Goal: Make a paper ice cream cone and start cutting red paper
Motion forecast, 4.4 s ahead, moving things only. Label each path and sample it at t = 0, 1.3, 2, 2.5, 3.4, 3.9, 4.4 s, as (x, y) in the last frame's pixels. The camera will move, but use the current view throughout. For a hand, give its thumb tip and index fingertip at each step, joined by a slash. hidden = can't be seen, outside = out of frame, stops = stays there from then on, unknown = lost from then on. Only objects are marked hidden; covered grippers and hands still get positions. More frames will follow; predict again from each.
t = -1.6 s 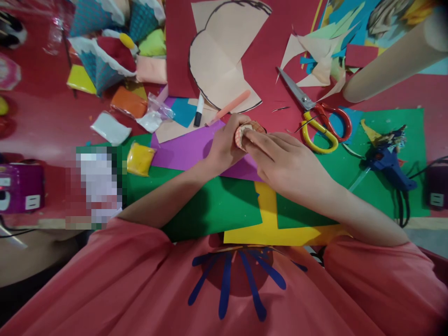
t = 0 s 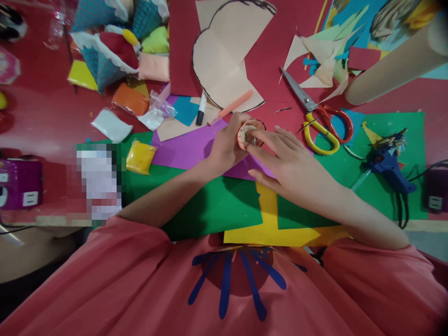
blue hot glue gun: (387, 164) (387, 164) (390, 164) (397, 157) (314, 140) stops
left hand: (262, 142)/(253, 126) (262, 140)/(257, 118) (267, 146)/(261, 126) (267, 146)/(261, 127) (260, 138)/(257, 123) (262, 144)/(260, 123) (261, 145)/(263, 121)
right hand: (252, 167)/(241, 148) (256, 159)/(241, 133) (371, 162)/(387, 161) (378, 170)/(403, 157) (296, 150)/(288, 156) (286, 150)/(287, 163) (289, 150)/(295, 166)

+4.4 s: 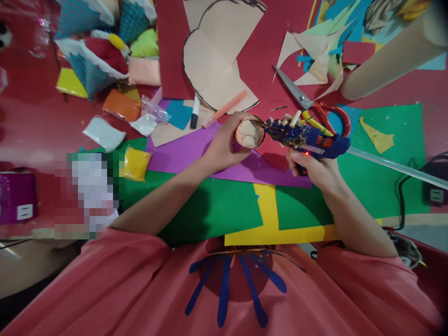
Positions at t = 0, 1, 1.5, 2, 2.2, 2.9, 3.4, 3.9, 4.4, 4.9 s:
paper cone with orange grid pattern: (249, 133) (251, 129) (250, 129) (246, 129) (244, 129) (244, 132) (244, 136) (247, 123) (253, 126) (250, 126)
blue hot glue gun: (309, 141) (314, 136) (315, 136) (304, 146) (300, 148) (299, 149) (296, 151) (302, 145) (307, 142) (296, 155)
left hand: (257, 146)/(258, 122) (254, 143)/(257, 116) (250, 146)/(247, 118) (253, 141)/(252, 116) (252, 128)/(255, 123) (250, 129)/(251, 127) (246, 132)/(248, 128) (260, 136)/(248, 118) (258, 140)/(257, 116) (253, 141)/(255, 117)
right hand: (286, 150)/(293, 166) (290, 146)/(292, 157) (290, 145)/(288, 156) (280, 154)/(284, 165) (275, 157)/(283, 164) (274, 157)/(281, 163) (274, 159)/(280, 162) (280, 154)/(283, 162) (283, 149)/(283, 163) (272, 166)/(286, 171)

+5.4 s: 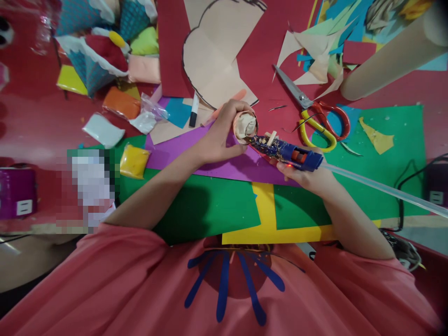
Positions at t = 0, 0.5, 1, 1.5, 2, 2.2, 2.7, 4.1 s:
left hand: (252, 146)/(254, 117) (245, 130)/(250, 124) (242, 125)/(246, 121) (243, 125)/(247, 123) (241, 124)/(248, 121) (247, 126)/(249, 124) (250, 125)/(250, 123) (246, 123)/(254, 118)
right hand: (267, 164)/(278, 166) (273, 163)/(284, 166) (274, 159)/(284, 164) (274, 156)/(284, 161) (275, 157)/(287, 162) (275, 158)/(286, 164) (274, 157)/(281, 160) (270, 156)/(278, 158)

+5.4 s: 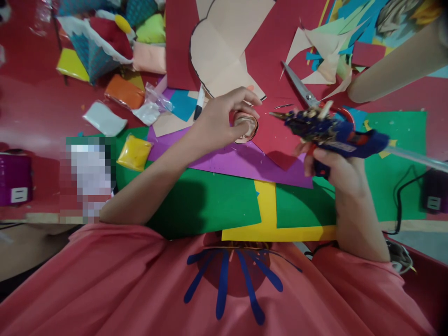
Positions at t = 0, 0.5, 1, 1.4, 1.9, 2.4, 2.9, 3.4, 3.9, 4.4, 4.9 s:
paper cone with orange grid pattern: (245, 126) (236, 120) (237, 126) (245, 144) (256, 132) (251, 144) (252, 147) (251, 134) stops
blue hot glue gun: (336, 138) (398, 153) (386, 164) stops
left hand: (249, 126)/(260, 111) (242, 112)/(255, 108) (234, 77)/(258, 117) (241, 79)/(264, 130) (261, 151)/(262, 134) (256, 165)/(264, 148) (260, 163)/(263, 151) (260, 145)/(258, 124) (261, 149)/(263, 124) (264, 149)/(258, 126) (263, 149)/(258, 126)
right hand: (308, 148)/(302, 153) (375, 164)/(402, 167) unknown

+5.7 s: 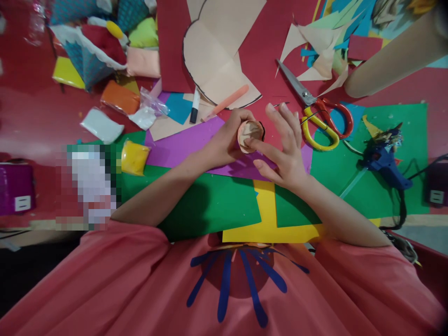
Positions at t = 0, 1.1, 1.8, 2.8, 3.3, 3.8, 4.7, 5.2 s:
left hand: (258, 150)/(255, 123) (259, 148)/(258, 119) (258, 146)/(256, 124) (263, 146)/(255, 122) (261, 145)/(255, 116) (262, 143)/(259, 124) (257, 140)/(247, 115) (256, 138)/(256, 123)
right hand: (252, 161)/(243, 143) (259, 158)/(252, 141) (249, 160)/(243, 136) (263, 152)/(250, 139) (264, 152)/(251, 141) (255, 154)/(247, 134) (269, 159)/(256, 147) (251, 162)/(244, 145)

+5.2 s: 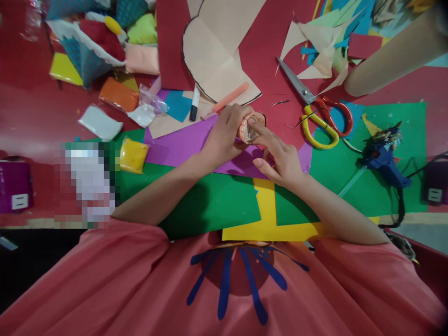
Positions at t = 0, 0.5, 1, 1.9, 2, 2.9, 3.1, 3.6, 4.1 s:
paper cone with orange grid pattern: (251, 128) (249, 121) (250, 127) (252, 127) (249, 121) (250, 130) (252, 130) (251, 125) (249, 119)
right hand: (252, 160)/(245, 143) (263, 153)/(255, 144) (255, 155)/(247, 142) (260, 155)/(252, 143) (271, 149)/(262, 142) (253, 152)/(250, 124) (252, 152)/(249, 124) (255, 148)/(249, 126) (274, 132)/(272, 119)

